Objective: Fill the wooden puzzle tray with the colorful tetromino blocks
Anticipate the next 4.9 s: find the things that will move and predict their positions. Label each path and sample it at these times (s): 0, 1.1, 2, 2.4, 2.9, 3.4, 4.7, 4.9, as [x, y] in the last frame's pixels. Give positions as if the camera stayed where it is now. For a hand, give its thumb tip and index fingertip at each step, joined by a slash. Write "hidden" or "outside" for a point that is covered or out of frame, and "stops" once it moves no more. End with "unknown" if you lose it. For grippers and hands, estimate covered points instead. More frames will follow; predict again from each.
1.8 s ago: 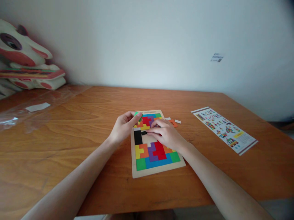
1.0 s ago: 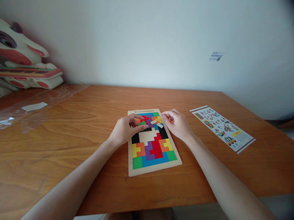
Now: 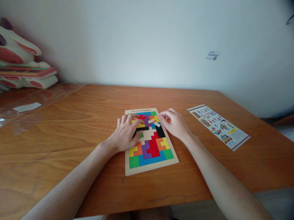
orange U-shaped block: [170, 122] [170, 122] [169, 122] [169, 121] [153, 124] [149, 131] [148, 134] [148, 133]
left hand: [141, 131]/[143, 124] [140, 127]/[143, 124] [137, 126]/[143, 124] [138, 126]/[143, 124] [143, 126]/[146, 120] [144, 129]/[146, 127] [145, 130]/[146, 130] [145, 130]/[146, 130]
right hand: [162, 117]/[159, 117] [172, 120]/[174, 118] [170, 126]/[171, 123] [170, 121]/[171, 121] [156, 123]/[153, 120] [151, 129]/[149, 128] stops

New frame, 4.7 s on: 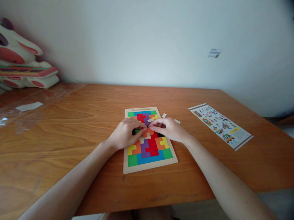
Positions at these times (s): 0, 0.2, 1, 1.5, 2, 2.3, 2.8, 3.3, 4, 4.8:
orange U-shaped block: [148, 133] [148, 132] [148, 131] [147, 132] [148, 129] [150, 124] [147, 130] [149, 125] [153, 118] [152, 118]
left hand: [145, 129]/[146, 129] [146, 129]/[146, 129] [145, 128]/[146, 129] [143, 130]/[146, 127] [141, 131]/[145, 129] [141, 136]/[143, 131] [138, 127]/[141, 125] [138, 124]/[141, 123] [142, 137]/[148, 132] [140, 136]/[146, 134]
right hand: [151, 129]/[149, 128] [151, 128]/[149, 127] [152, 128]/[149, 128] [150, 129]/[148, 129] [152, 126]/[150, 126] [154, 121]/[152, 121] [151, 128]/[149, 127] [153, 123]/[152, 122] [156, 117]/[156, 116] [156, 118]/[155, 117]

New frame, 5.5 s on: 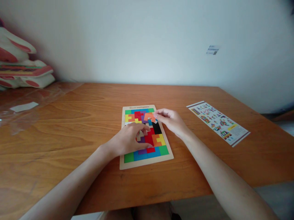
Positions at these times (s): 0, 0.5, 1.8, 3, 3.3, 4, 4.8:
orange U-shaped block: [150, 116] [150, 116] [130, 106] [126, 106] [123, 106] [119, 105] [122, 104]
left hand: [151, 147]/[149, 133] [149, 138]/[150, 135] [127, 106]/[127, 111] [123, 108]/[124, 110] [119, 108]/[120, 110] [117, 107]/[116, 111] [119, 104]/[118, 106]
right hand: [154, 115]/[153, 115] [154, 116]/[153, 115] [143, 129]/[142, 130] [127, 133]/[129, 131] [121, 132]/[123, 132] [128, 128]/[126, 129] [133, 125]/[134, 125]

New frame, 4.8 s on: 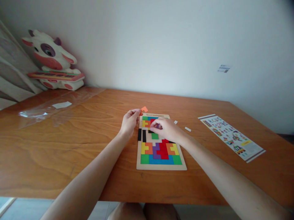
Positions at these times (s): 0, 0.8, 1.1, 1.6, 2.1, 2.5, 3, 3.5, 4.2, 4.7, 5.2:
green square block: [155, 136] [155, 135] [154, 136] [158, 125] stops
orange U-shaped block: [144, 110] [148, 115] [149, 116] [149, 115] [144, 117] [145, 118] [143, 115] [142, 115] [145, 118] [147, 118] [148, 118]
black bar block: [144, 136] [144, 136] [144, 136] [144, 136] [144, 136] [146, 137] hidden hidden [159, 134] [168, 121] [168, 123]
left hand: [142, 110]/[139, 112] [147, 114]/[144, 116] [148, 114]/[145, 116] [147, 114]/[144, 116] [142, 118]/[143, 116] [143, 119]/[145, 118] [140, 115]/[141, 114] [140, 114]/[141, 114] [142, 117]/[144, 117] [145, 117]/[145, 116] [147, 117]/[146, 117]
right hand: [151, 129]/[152, 130] [151, 136]/[160, 136] [152, 139]/[157, 139] [157, 129]/[159, 127] [146, 136]/[146, 134] [150, 137]/[147, 139] [143, 135]/[146, 140] [152, 129]/[150, 128] [159, 137]/[155, 135] [166, 124]/[161, 122] [166, 123]/[161, 120]

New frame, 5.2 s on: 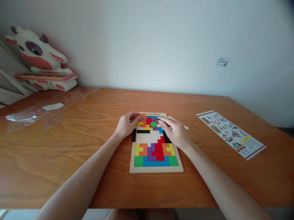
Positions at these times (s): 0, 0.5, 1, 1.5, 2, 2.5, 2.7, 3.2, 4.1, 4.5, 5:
orange U-shaped block: [143, 117] [144, 118] [148, 120] [157, 133] [157, 127] [160, 123] [159, 124] [153, 133] [151, 135] stops
black bar block: [164, 122] [177, 118] [176, 119] [173, 121] [170, 122] [167, 124] [166, 124] [157, 131] [155, 134] stops
left hand: [142, 117]/[141, 116] [142, 117]/[140, 117] [146, 120]/[144, 119] [156, 130]/[153, 129] [154, 124]/[150, 123] [147, 123]/[146, 121] [145, 128]/[147, 121] [145, 132]/[152, 124] [145, 132]/[151, 124] [145, 131]/[150, 124] [143, 125]/[145, 121]
right hand: [161, 122]/[156, 119] [173, 119]/[172, 116] [173, 120]/[170, 117] [159, 127]/[156, 126] [158, 127]/[157, 126] [160, 126]/[159, 120] [160, 127]/[158, 119] [153, 138]/[150, 127] [149, 140]/[149, 132] stops

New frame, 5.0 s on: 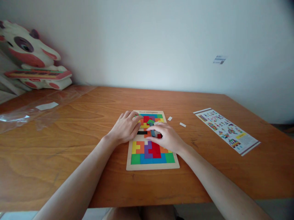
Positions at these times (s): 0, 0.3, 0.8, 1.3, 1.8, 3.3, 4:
black bar block: [153, 133] [152, 133] [182, 105] [192, 104] [182, 106] [150, 124] [143, 129]
right hand: [147, 138]/[146, 131] [146, 138]/[145, 132] [178, 108]/[177, 105] [188, 108]/[188, 105] [179, 110]/[176, 108] [152, 125]/[151, 124] [149, 130]/[147, 129]

